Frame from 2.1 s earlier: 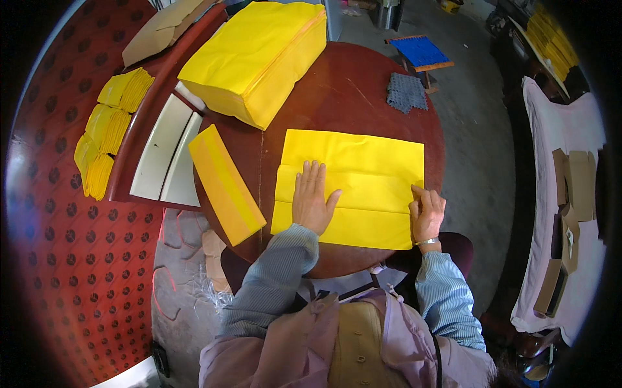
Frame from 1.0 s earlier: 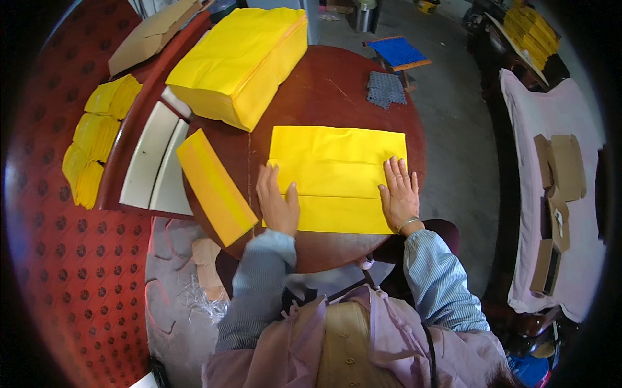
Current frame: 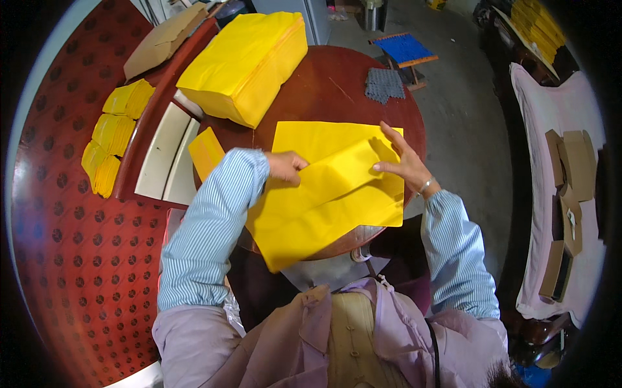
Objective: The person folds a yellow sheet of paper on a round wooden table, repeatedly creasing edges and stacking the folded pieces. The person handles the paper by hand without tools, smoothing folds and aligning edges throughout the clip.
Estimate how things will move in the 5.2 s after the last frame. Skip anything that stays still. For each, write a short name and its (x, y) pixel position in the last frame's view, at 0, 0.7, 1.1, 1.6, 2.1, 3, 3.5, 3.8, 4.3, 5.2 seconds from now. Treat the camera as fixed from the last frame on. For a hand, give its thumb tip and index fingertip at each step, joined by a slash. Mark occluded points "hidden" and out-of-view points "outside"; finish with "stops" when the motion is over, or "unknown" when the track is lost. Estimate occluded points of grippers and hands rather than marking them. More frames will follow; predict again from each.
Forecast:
folded yellow paper: (321, 199) (329, 196) (328, 191) (331, 192) (336, 192) (330, 180) (335, 197) (333, 182) stops
left hand: (293, 186)/(310, 185) (318, 191)/(326, 178) (323, 192)/(328, 178) (321, 190)/(326, 177) (311, 202)/(320, 187) (278, 196)/(261, 174) (279, 202)/(275, 194) (278, 198)/(268, 188) (278, 198)/(258, 187) (273, 199)/(254, 187)
right hand: (374, 162)/(380, 130) (401, 197)/(402, 173) (397, 205)/(384, 193) (385, 207)/(375, 195) (393, 201)/(386, 195) (395, 183)/(401, 171) (400, 189)/(400, 176) (401, 180)/(402, 172) (406, 178)/(412, 165) (399, 184)/(412, 165)

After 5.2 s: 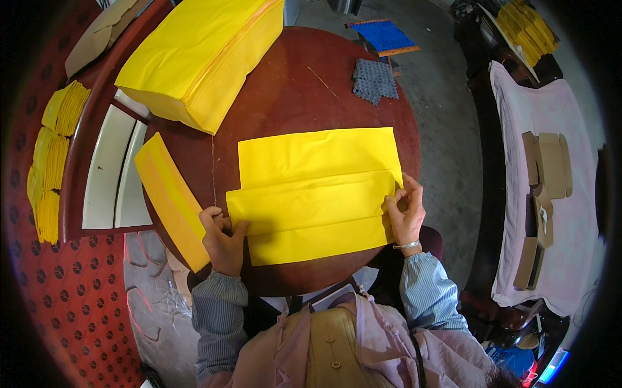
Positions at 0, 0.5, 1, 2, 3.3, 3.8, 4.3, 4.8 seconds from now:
folded yellow paper: (313, 203) (312, 204) (314, 200) (318, 191) (311, 193) stops
left hand: (243, 222)/(219, 211) (246, 219)/(222, 210) (254, 215)/(258, 201) (293, 196)/(264, 171) (282, 209)/(278, 202) (285, 215)/(281, 208) (288, 217)/(279, 219) (283, 222)/(284, 217)
right hand: (389, 198)/(403, 177) (390, 196)/(404, 174) (390, 194)/(399, 173) (374, 191)/(376, 164) (326, 210)/(332, 207) (358, 205)/(362, 202) (368, 204)/(373, 202) (368, 209)/(366, 206)

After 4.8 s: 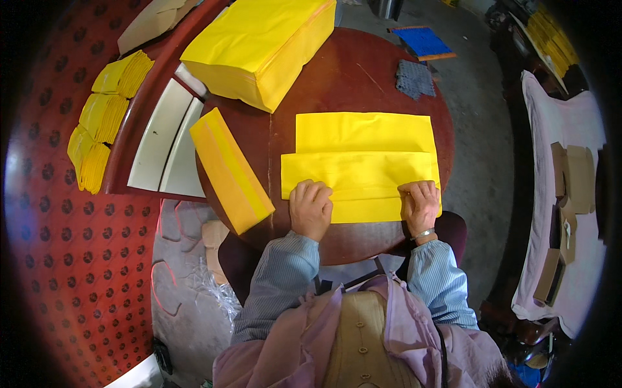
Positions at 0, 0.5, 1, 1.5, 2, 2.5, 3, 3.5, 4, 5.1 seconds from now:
folded yellow paper: (359, 176) (358, 173) (359, 175) (359, 176) (361, 175) (377, 176) (360, 174) (361, 175) (365, 191) (235, 166)
left hand: (328, 197)/(330, 192) (333, 205)/(350, 193) (329, 203)/(336, 201) (301, 195)/(304, 188) (357, 185)/(347, 154) (356, 188)/(346, 157) (349, 190)/(321, 152) (339, 184)/(308, 151) (354, 205)/(355, 197) (222, 160)/(217, 151)
right hand: (406, 193)/(404, 190) (378, 201)/(376, 192) (391, 196)/(394, 192) (402, 187)/(408, 185) (409, 188)/(416, 183) (341, 183)/(347, 154) (386, 178)/(404, 151) (402, 165)/(404, 149) (415, 185)/(411, 174) (267, 181)/(267, 173)

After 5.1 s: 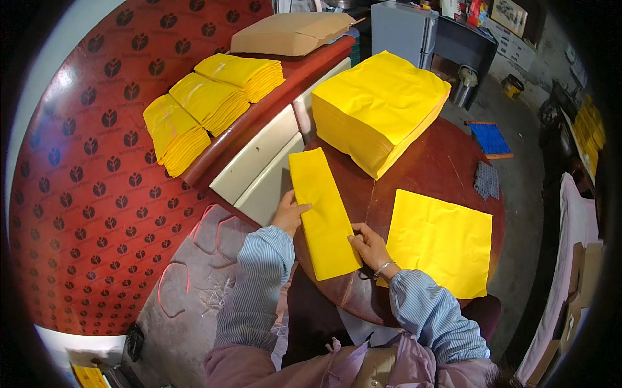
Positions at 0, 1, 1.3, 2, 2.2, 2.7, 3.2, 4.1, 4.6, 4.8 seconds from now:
left hand: (309, 203)/(303, 192) (341, 224)/(330, 193) (342, 227)/(332, 195) outside/(515, 373) (460, 360)/(479, 349) (429, 270)/(436, 261) (418, 253)/(426, 247) (432, 293)/(442, 290) (440, 295)/(443, 291) (441, 294)/(441, 291)
right hand: (349, 238)/(349, 230) (350, 250)/(356, 235) (378, 284)/(377, 277) (480, 183)/(482, 178) (480, 180)/(483, 178) (479, 281)/(483, 278) (452, 310)/(454, 296) (454, 301)/(455, 295) stops

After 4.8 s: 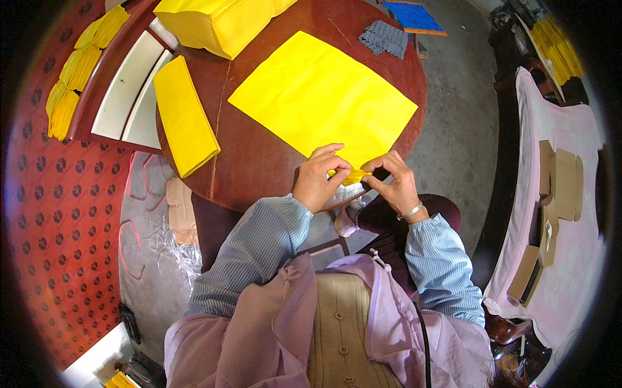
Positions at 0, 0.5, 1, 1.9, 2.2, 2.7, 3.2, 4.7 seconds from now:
right hand: (366, 180)/(371, 170) (366, 183)/(368, 174) (365, 181)/(371, 171) (364, 183)/(370, 176) (364, 183)/(370, 176) (395, 79)/(395, 72) (398, 69)/(401, 57) (371, 185)/(374, 176)

